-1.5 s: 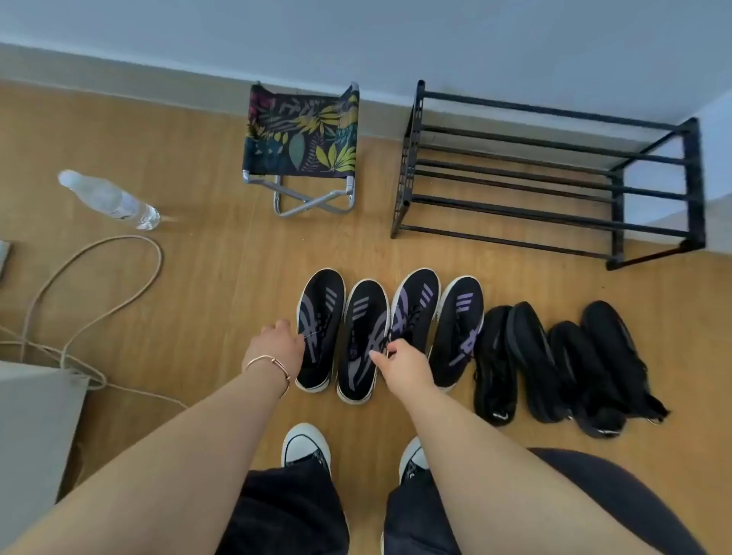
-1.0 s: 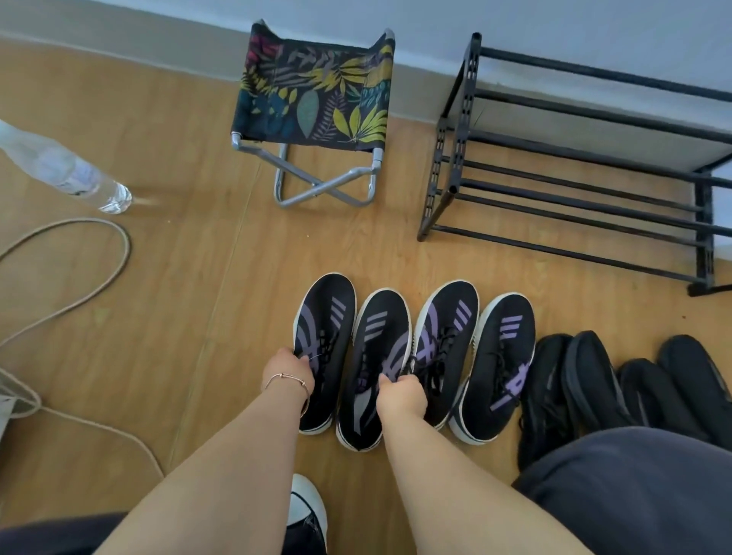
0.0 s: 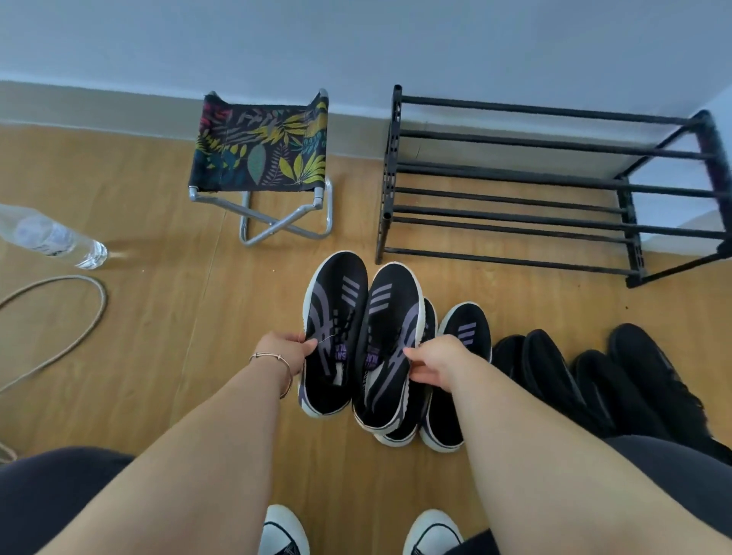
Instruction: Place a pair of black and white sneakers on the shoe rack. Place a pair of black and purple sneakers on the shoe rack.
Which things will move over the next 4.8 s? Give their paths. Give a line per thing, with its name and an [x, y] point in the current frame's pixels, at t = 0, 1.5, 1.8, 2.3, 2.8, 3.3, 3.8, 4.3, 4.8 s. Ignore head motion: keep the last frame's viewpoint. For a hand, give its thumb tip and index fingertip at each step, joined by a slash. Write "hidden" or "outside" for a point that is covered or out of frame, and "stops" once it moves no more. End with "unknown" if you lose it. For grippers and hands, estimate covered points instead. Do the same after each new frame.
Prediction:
black and white sneaker: [333, 332] [414, 289] [417, 284] [423, 225] [424, 206] stops
black and white sneaker: [388, 346] [469, 298] [470, 292] [474, 230] [471, 211] stops
black and purple sneaker: [409, 406] [409, 406] [409, 406] [409, 406] [409, 406] [409, 406] [409, 406] [420, 368] [422, 362]
black and purple sneaker: [457, 372] [457, 372] [457, 372] [457, 372] [457, 372] [457, 372] [457, 372] [467, 376] [472, 370]
left hand: [317, 343]/[312, 342] [401, 343]/[390, 338] [403, 335]/[391, 330] [411, 266]/[406, 267] [403, 262]/[405, 243] [417, 285]/[410, 249] [418, 357]/[398, 326] [397, 371]/[378, 365] [392, 368]/[382, 367]
right hand: [403, 357]/[404, 355] [473, 353]/[483, 347] [479, 343]/[487, 339] [486, 271]/[492, 268] [477, 267]/[488, 250] [471, 283]/[482, 250] [463, 389]/[469, 357] [469, 391]/[481, 380] [474, 387]/[484, 379]

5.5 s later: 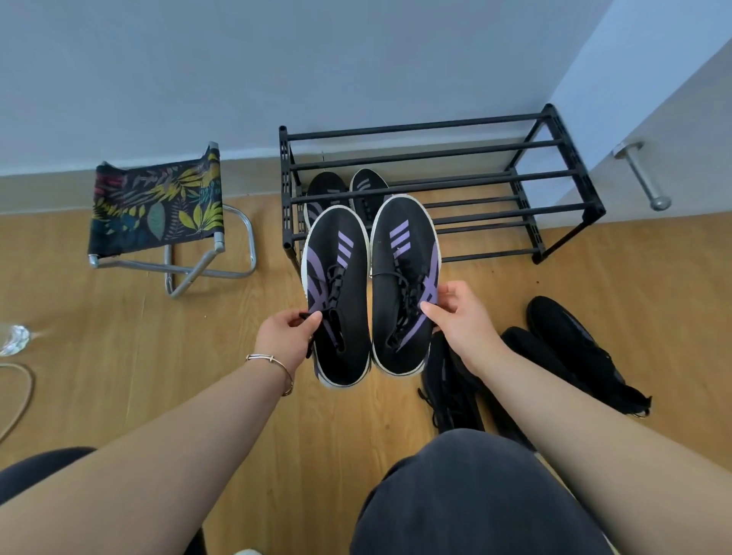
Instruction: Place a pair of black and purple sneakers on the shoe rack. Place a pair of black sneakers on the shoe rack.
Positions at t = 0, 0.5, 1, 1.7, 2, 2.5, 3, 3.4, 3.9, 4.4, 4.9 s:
black and purple sneaker: [337, 295] [331, 212] [330, 208] [326, 182] [323, 168] stops
black and purple sneaker: [404, 284] [393, 204] [390, 198] [382, 170] [379, 159] stops
black sneaker: [448, 389] [448, 389] [448, 389] [448, 389] [448, 389] [448, 389] [448, 389] [448, 389] [448, 389] [474, 405] [467, 403]
black sneaker: [494, 406] [494, 406] [494, 406] [494, 406] [494, 406] [494, 406] [494, 406] [494, 406] [494, 406] [518, 388] [516, 388]
left hand: [316, 312]/[320, 321] [315, 218]/[313, 237] [331, 238]/[312, 233] [344, 240]/[306, 193] [335, 221]/[299, 175] [336, 218]/[300, 168] [339, 216]/[314, 169] [400, 238]/[376, 191] [444, 324]/[416, 309] [458, 394]/[430, 394] [448, 403]/[424, 398]
right hand: [422, 303]/[430, 292] [417, 211]/[421, 203] [415, 220]/[412, 210] [385, 228]/[400, 183] [379, 215]/[389, 173] [373, 219]/[390, 182] [383, 234]/[396, 173] [444, 244]/[461, 187] [495, 334]/[503, 300] [504, 385]/[509, 361] [502, 381]/[510, 371]

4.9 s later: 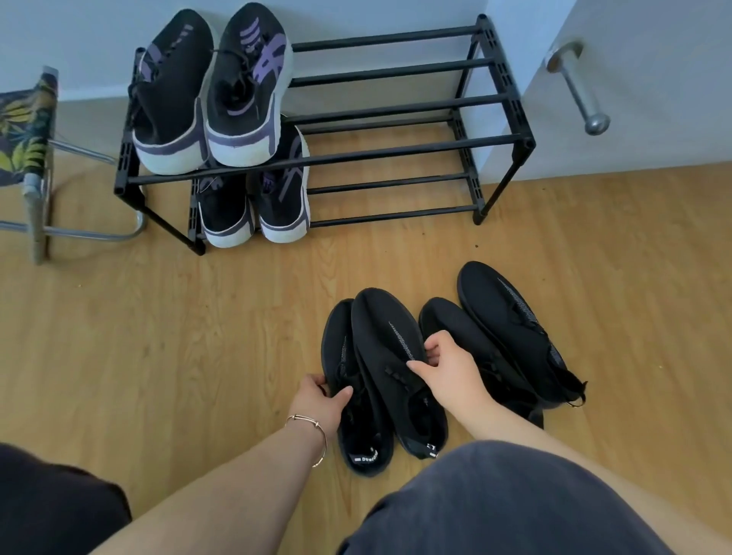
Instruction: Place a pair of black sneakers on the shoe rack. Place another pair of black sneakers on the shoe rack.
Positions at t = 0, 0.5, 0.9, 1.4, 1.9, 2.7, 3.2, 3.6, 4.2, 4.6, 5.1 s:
black sneaker: [355, 388] [350, 318] [350, 251] [357, 242] [360, 241] [360, 176] [362, 171] [369, 163] [383, 147] stops
black sneaker: [398, 371] [412, 305] [425, 249] [424, 243] [423, 242] [420, 176] [419, 169] [424, 159] [433, 142] stops
black sneaker: [480, 355] [480, 355] [480, 355] [480, 355] [480, 355] [480, 355] [480, 355] [480, 355] [480, 355] [480, 355] [496, 370]
left hand: [348, 387]/[325, 382] [339, 323]/[321, 319] [340, 255]/[322, 251] [350, 272]/[325, 269] [367, 304]/[342, 297] [358, 235]/[338, 222] [361, 255]/[346, 240] unknown
right hand: [410, 362]/[424, 350] [424, 292]/[439, 284] [436, 236]/[445, 238] [450, 276]/[456, 274] [442, 298]/[453, 285] [448, 232]/[449, 217] [427, 257]/[440, 239] unknown

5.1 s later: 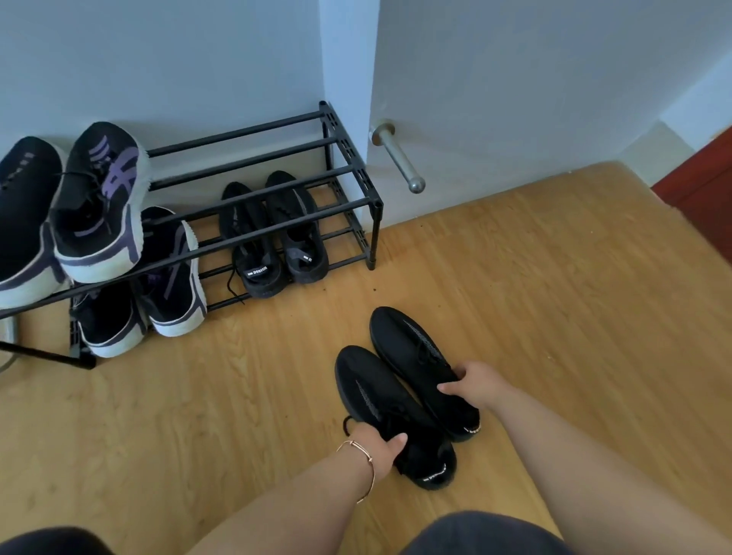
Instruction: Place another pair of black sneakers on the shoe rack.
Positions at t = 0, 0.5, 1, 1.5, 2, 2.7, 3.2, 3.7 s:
black sneaker: [392, 414] [366, 415] [317, 400] [268, 360] [218, 216] [219, 196] [219, 172] [208, 157]
black sneaker: [423, 371] [408, 399] [328, 431] outside [179, 207] outside outside outside
left hand: [394, 429]/[362, 430] [357, 440]/[345, 432] [300, 420]/[294, 414] [248, 384]/[247, 380] [201, 238]/[205, 245] [252, 250]/[208, 244] [254, 242]/[197, 205] [242, 222]/[190, 186]
right hand: [441, 385]/[451, 378] [424, 429]/[438, 420] [383, 414]/[396, 405] [351, 389]/[365, 374] [311, 228]/[318, 231] [315, 231]/[323, 216] [301, 232]/[319, 189] [292, 214]/[308, 176]

